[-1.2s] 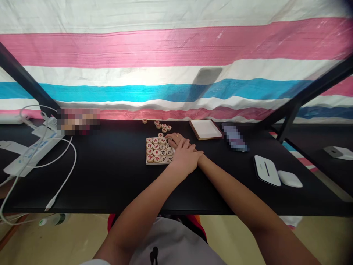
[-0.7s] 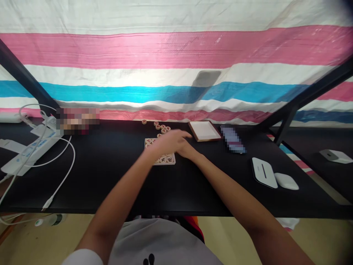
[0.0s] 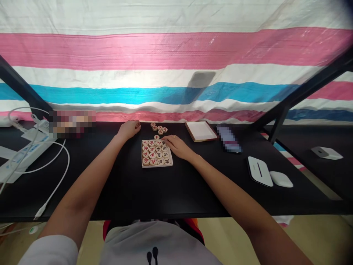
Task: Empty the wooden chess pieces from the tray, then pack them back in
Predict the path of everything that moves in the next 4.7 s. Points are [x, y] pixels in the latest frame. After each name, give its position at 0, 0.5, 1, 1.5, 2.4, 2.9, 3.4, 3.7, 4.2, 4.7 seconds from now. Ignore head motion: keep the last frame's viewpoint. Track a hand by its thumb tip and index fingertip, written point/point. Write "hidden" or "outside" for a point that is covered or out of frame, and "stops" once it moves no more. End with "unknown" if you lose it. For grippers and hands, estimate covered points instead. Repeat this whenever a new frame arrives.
round wooden chess piece: [165, 130] [165, 130] [165, 130] [165, 130] [165, 130] [164, 131] [169, 136] [170, 137] [171, 138] [172, 140]
left hand: [140, 128]/[139, 127] [154, 156]/[157, 151] [155, 157]/[155, 152] [150, 150]/[149, 149] [156, 156]/[160, 152] [145, 144]/[148, 142] [142, 146]/[143, 139] [141, 166]/[142, 140] [145, 166]/[144, 139] [146, 162]/[143, 138]
right hand: [166, 142]/[161, 141] [166, 142]/[161, 140] [166, 145]/[159, 143] [165, 146]/[158, 143] [165, 145]/[159, 143] [168, 140]/[162, 132] [171, 141]/[166, 136] [172, 156]/[167, 139] [171, 157]/[167, 139] [174, 143]/[169, 140]

